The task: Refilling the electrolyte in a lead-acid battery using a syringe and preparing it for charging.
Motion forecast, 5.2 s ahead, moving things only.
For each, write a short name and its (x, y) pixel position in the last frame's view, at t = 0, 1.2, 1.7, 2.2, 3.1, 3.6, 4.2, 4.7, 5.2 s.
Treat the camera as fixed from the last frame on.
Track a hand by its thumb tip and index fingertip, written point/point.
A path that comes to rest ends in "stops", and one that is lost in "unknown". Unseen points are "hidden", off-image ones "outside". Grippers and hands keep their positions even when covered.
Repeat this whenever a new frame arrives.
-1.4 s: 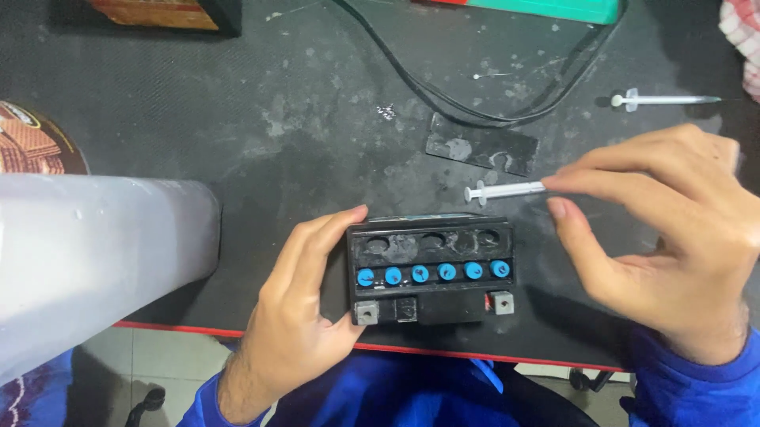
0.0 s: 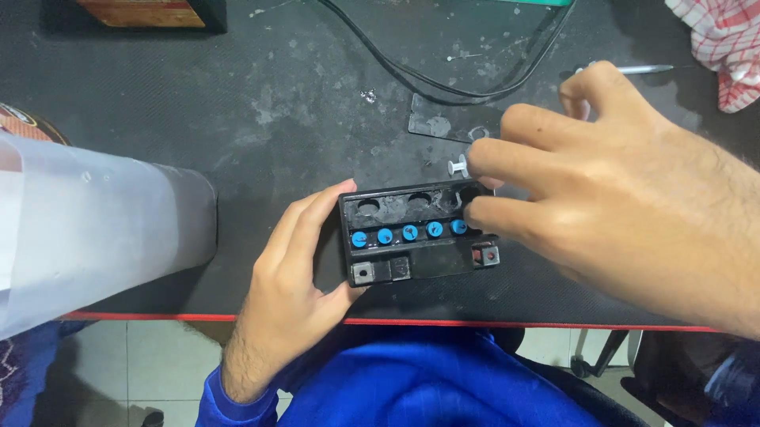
blue cell cap: hidden (530, 153) (511, 135) (495, 121) stops
blue cell cap: (458, 227) (458, 227) (458, 227) (458, 227) hidden hidden (504, 128) (497, 130) (504, 130)
right hand: (512, 183)/(525, 217) (556, 164)/(532, 170) (499, 79)/(524, 107) (501, 127)/(520, 135) (483, 198)/(499, 231) (523, 211)/(502, 204) (509, 135)/(519, 125) (506, 139)/(513, 131) (500, 186)/(498, 183)

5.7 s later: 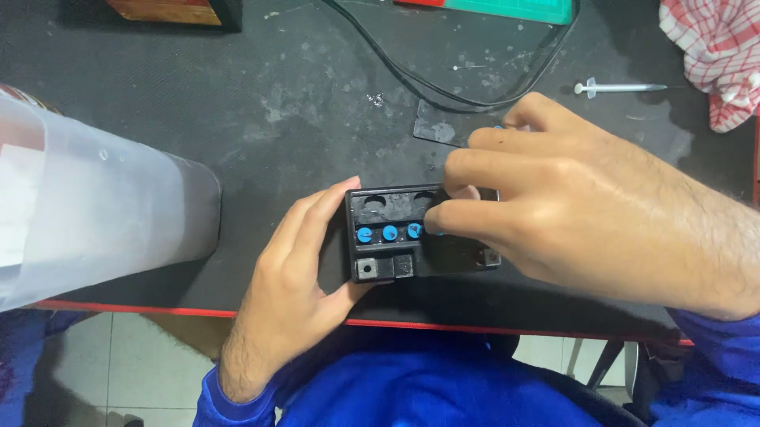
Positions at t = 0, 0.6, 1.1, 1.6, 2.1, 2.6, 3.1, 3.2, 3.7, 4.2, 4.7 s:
blue cell cap: hidden hidden (527, 176) (514, 127) (508, 128) (520, 131) stops
blue cell cap: (414, 230) (414, 230) (414, 230) (414, 230) (414, 230) hidden hidden hidden hidden (522, 274) (519, 116)
black lead-acid battery: (422, 232) (416, 236) (424, 235) (422, 235) (423, 235) (453, 234) stops
left hand: (375, 263)/(351, 185) (372, 262)/(355, 187) (373, 260)/(355, 186) (379, 263)/(355, 187) (395, 294)/(347, 179) (375, 209)/(403, 230) (403, 216)/(400, 239) (408, 216)/(409, 238) (420, 206)/(421, 236) (516, 303)/(512, 301) (414, 260)/(405, 249)
right hand: (468, 200)/(451, 219) (455, 209)/(470, 234) (549, 170)/(538, 174) (518, 129)/(523, 132) (517, 131)/(517, 135) (517, 160)/(520, 148) (517, 225)/(514, 203) (517, 223)/(513, 204) (529, 225)/(528, 208) (516, 282)/(506, 259) (516, 116)/(527, 123)

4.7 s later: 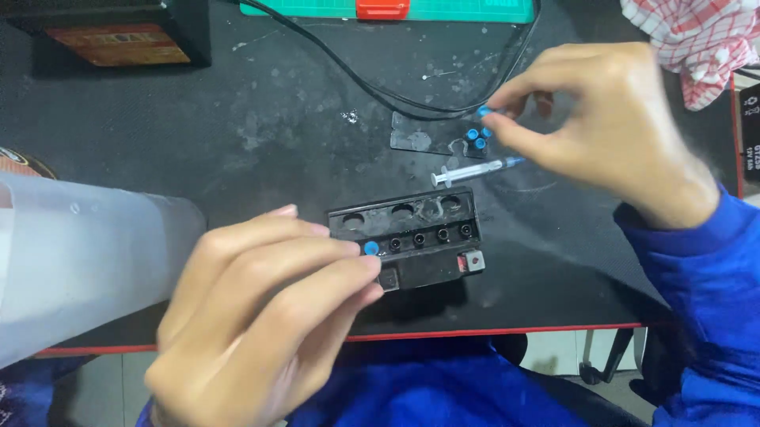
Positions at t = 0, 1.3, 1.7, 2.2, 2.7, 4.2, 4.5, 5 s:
blue cell cap: (484, 113) (451, 125) stops
blue cell cap: (370, 248) hidden (419, 246) (436, 195) (433, 132) stops
left hand: (379, 269)/(369, 260) (369, 279)/(374, 275) (406, 293)/(416, 261) (399, 245)/(410, 230) (328, 231)/(336, 259) (312, 211)/(338, 233) (377, 239)/(385, 258) (427, 265)/(454, 263)
right hand: (483, 113)/(494, 119) (411, 273)/(394, 235) (426, 255)/(425, 243) (438, 196)/(445, 194) (440, 136)/(446, 137) (431, 195)/(441, 202) (426, 251)/(412, 228) (454, 267)/(445, 260)

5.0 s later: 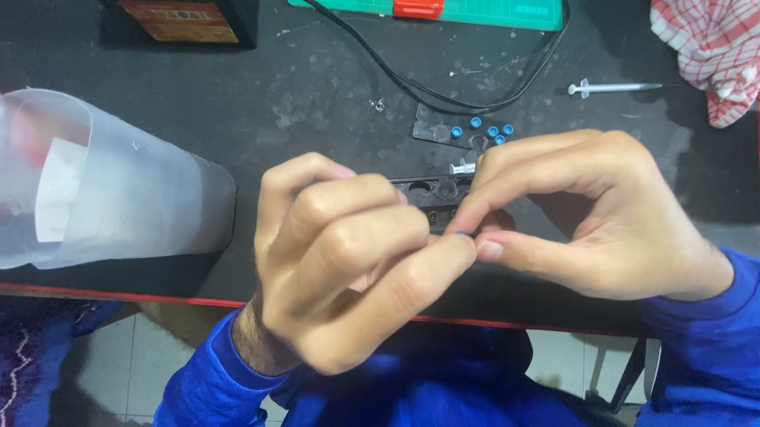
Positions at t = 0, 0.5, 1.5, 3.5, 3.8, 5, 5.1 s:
blue cell cap: (464, 236) (501, 119) (452, 125) (461, 127) stops
larger syringe with blue needle hub: (465, 168) (465, 168) (465, 168) (498, 167) (501, 157) (655, 84) (680, 90)
translucent plastic pitcher: (107, 185) (107, 185) (215, 73) (319, 56) stops
brown Nabati wafer tin: (25, 84) (25, 84) (25, 84) hidden (53, 167) (144, 149) (144, 149)
left hand: (441, 227)/(466, 230) (187, 260)/(2, 334) (296, 144)/(143, 69) unknown
right hand: (465, 243)/(457, 238) (504, 122)/(514, 123) (464, 133)/(459, 118) (507, 168)/(497, 162) (514, 158)/(503, 154) (674, 91)/(642, 38) (718, 83)/(665, 65)

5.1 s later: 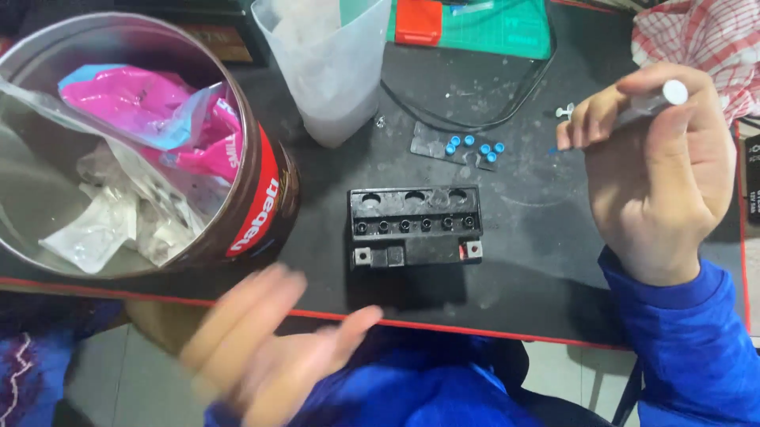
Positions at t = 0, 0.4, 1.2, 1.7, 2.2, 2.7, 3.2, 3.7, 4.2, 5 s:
larger syringe with blue needle hub: (632, 113) (635, 114) (692, 139) (642, 159) (612, 165) (598, 171) (588, 174) (569, 181) (561, 174) (564, 170)
black lead-acid battery: (416, 227) (413, 224) (428, 212) stops
left hand: (376, 312)/(298, 359) (386, 264)/(347, 179) (410, 259)/(371, 172) (410, 259)/(366, 171) (411, 260)/(367, 171) (413, 260)/(366, 171) (411, 258)/(367, 170) (411, 266)/(366, 168) stops
right hand: (674, 109)/(633, 92) (684, 104)/(655, 88) (755, 133)/(735, 121) (696, 154)/(657, 160) (666, 162)/(626, 169) (648, 172)/(614, 176) (632, 174)/(596, 166) (593, 176)/(568, 191) (604, 164)/(568, 179) (587, 176)/(547, 152)

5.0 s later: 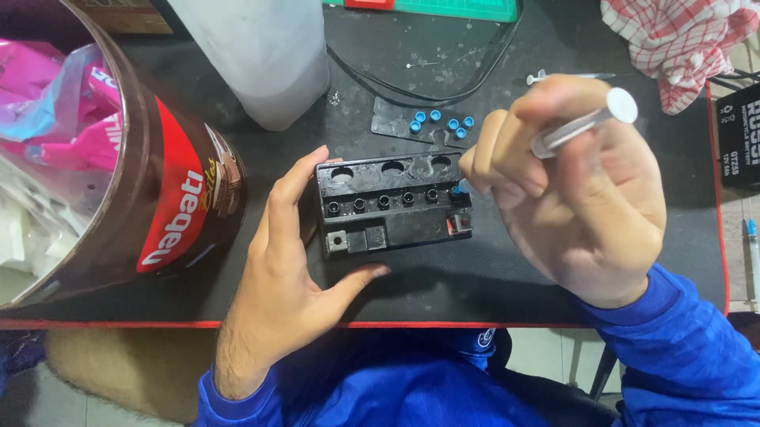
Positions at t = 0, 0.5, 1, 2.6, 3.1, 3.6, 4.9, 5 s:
larger syringe with blue needle hub: (549, 142) (572, 133) (533, 155) (558, 150) (510, 161) (512, 166) (520, 160) (520, 160)
black lead-acid battery: (394, 203) (395, 202) (396, 204) (438, 216) stops
right hand: (578, 147)/(526, 121) (573, 143)/(530, 161) (562, 151)/(502, 152) (551, 164)/(504, 176) (551, 149)/(466, 109) (540, 141)/(515, 125) (593, 102)/(558, 96) (591, 106)/(551, 95)

